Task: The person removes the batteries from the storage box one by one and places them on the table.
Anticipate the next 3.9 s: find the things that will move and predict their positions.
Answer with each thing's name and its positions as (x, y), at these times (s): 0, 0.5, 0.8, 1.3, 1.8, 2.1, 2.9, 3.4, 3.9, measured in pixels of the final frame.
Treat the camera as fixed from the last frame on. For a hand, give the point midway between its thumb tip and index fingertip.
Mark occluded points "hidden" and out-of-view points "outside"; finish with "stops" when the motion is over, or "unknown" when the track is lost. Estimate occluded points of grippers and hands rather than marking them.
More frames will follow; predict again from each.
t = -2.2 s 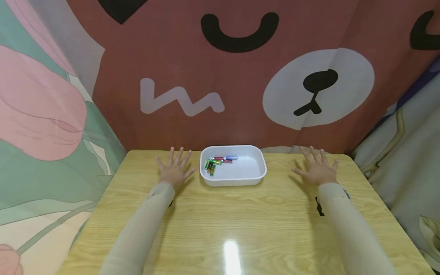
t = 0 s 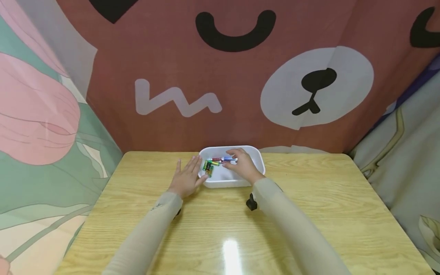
green and gold battery: (210, 172) (210, 172) (210, 172) (210, 172) (210, 171) (212, 170) (214, 169) (217, 169) (219, 169)
right hand: (226, 159) (217, 167) (215, 169) (214, 171) (212, 173) (213, 173) (216, 170) (219, 170) (222, 170)

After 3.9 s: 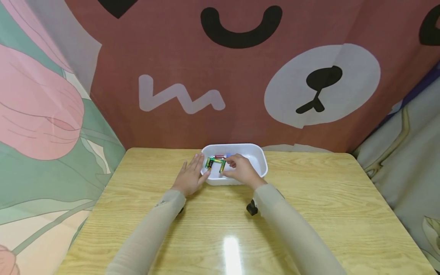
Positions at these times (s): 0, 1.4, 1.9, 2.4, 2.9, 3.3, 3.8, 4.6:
green and gold battery: (222, 167) (218, 181) (212, 189) (208, 195) (207, 198) stops
right hand: (225, 168) (221, 183) (214, 191) (210, 196) (208, 200) stops

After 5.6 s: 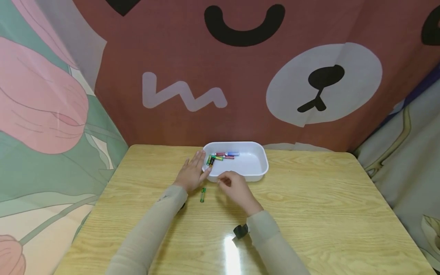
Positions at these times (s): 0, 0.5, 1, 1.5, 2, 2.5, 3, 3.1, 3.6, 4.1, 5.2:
right hand: (219, 181) (224, 169) (224, 162) (217, 160) (216, 161) stops

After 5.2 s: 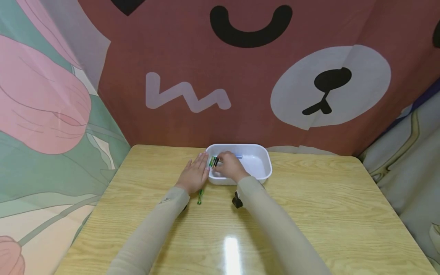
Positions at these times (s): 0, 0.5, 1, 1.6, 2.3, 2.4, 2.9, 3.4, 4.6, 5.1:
black and copper battery: (216, 163) (219, 161) (219, 165) (219, 175) (215, 188) (213, 191) (209, 194) stops
right hand: (217, 165) (220, 162) (221, 166) (222, 176) (217, 189) (215, 191) (211, 196) stops

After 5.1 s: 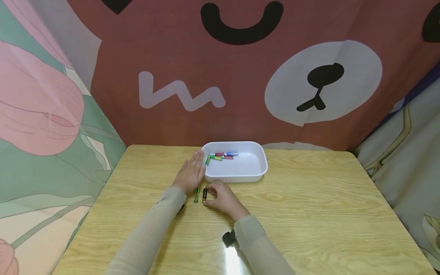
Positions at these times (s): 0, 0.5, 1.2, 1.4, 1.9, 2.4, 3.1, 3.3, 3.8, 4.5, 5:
right hand: (206, 197) (210, 186) (219, 171) (219, 167) (217, 163) (215, 161) (212, 161) (210, 161) (209, 161) (210, 164) (212, 165)

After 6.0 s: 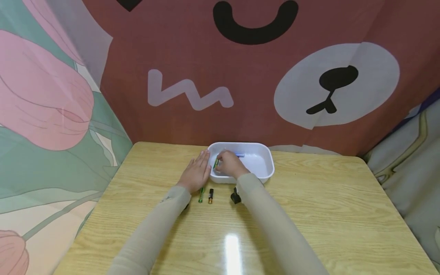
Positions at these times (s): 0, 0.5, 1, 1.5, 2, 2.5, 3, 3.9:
green and gold battery: (216, 163) (218, 161) (220, 163) (220, 170) (220, 180) (220, 189) (219, 193) (219, 197)
right hand: (218, 164) (220, 163) (222, 163) (223, 171) (223, 181) (223, 190) (222, 194) (221, 197)

